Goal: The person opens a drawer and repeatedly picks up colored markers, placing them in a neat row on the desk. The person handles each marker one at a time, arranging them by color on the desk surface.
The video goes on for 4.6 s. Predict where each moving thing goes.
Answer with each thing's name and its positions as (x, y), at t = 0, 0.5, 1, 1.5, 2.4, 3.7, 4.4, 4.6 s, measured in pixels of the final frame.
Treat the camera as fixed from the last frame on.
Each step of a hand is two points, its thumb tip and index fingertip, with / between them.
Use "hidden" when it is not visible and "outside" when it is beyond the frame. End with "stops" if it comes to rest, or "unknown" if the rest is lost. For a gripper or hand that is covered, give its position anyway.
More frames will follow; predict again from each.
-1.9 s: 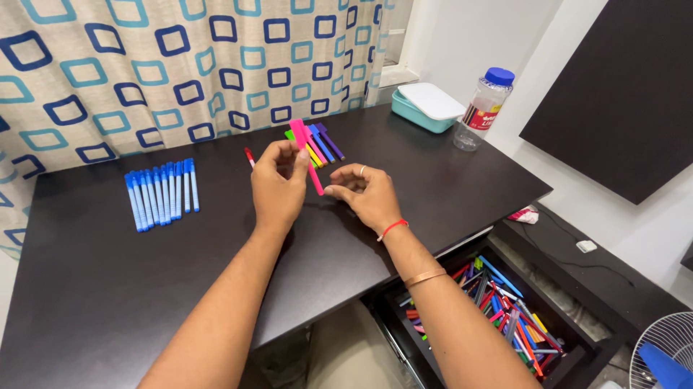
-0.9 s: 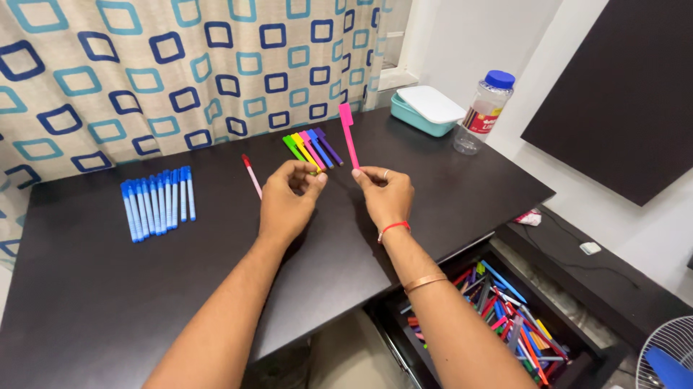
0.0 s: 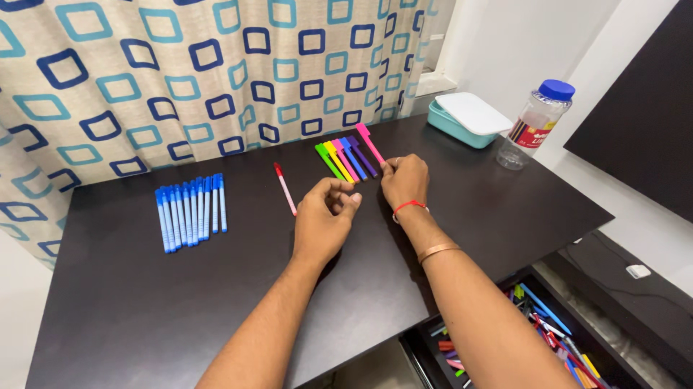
left hand: (360, 197)/(351, 193) (358, 198)/(351, 193) (358, 197)/(351, 192) (359, 198)/(351, 194) (377, 223)/(371, 211) (538, 248)/(526, 244) (527, 250)/(521, 249) (526, 249)/(520, 249)
right hand: (384, 162)/(385, 163) (381, 163)/(383, 165) (382, 162)/(388, 165) (402, 182)/(404, 177) (456, 222)/(458, 223) (546, 304)/(535, 303) (565, 374)/(549, 349) (577, 377)/(570, 359)

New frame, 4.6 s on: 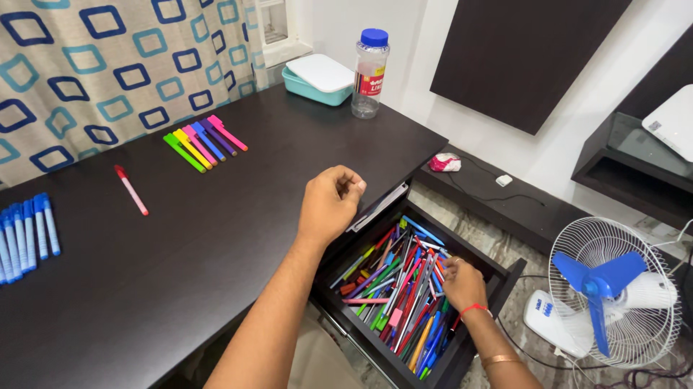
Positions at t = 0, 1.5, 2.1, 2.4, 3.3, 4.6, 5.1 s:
red and black pencil: hidden hidden hidden hidden hidden (385, 202) (330, 176)
left hand: (362, 184)/(358, 185) (360, 184)/(357, 186) (360, 184)/(357, 186) (360, 184)/(357, 185) (360, 183)/(357, 185) (366, 180)/(361, 184) (325, 166)/(327, 169)
right hand: (453, 277)/(447, 265) (432, 284)/(424, 279) (420, 285)/(417, 276) (412, 291)/(409, 279) (415, 287)/(418, 282) (375, 149)/(380, 139) (322, 127)/(320, 127)

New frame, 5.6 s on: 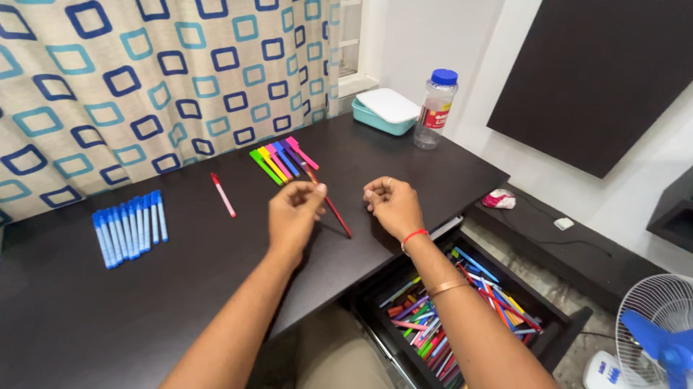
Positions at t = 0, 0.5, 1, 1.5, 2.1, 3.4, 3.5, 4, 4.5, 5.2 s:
red and black pencil: (327, 202) (320, 194) (322, 194) (350, 178) (357, 194) (357, 173) (357, 168) (364, 123) (358, 113) (354, 113)
right hand: (368, 192)/(366, 191) (339, 215)/(345, 206) (343, 215)/(345, 209) (368, 199)/(370, 195) (378, 210)/(380, 208) (375, 197)/(378, 195) (375, 191)/(379, 190) (379, 139)/(383, 139) (372, 128)/(378, 126) (376, 130)/(381, 127)

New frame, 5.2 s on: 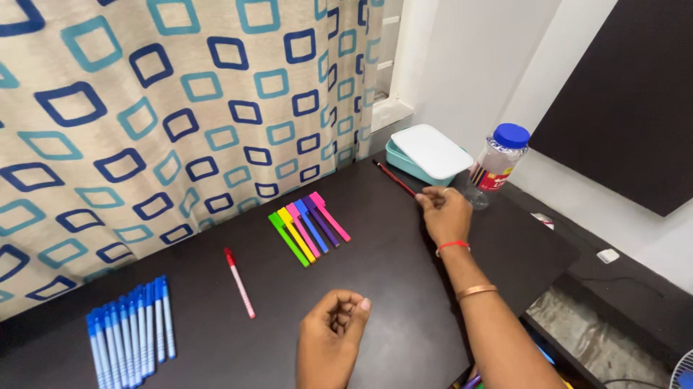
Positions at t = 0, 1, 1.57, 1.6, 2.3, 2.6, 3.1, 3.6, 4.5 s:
red and black pencil: (397, 180) (417, 196) stops
left hand: (367, 304)/(365, 309) (462, 334)/(455, 327) outside outside outside outside outside (557, 366)/(558, 362) (529, 327)/(528, 323)
right hand: (421, 197)/(426, 192) (458, 283)/(456, 278) outside outside outside outside outside outside outside

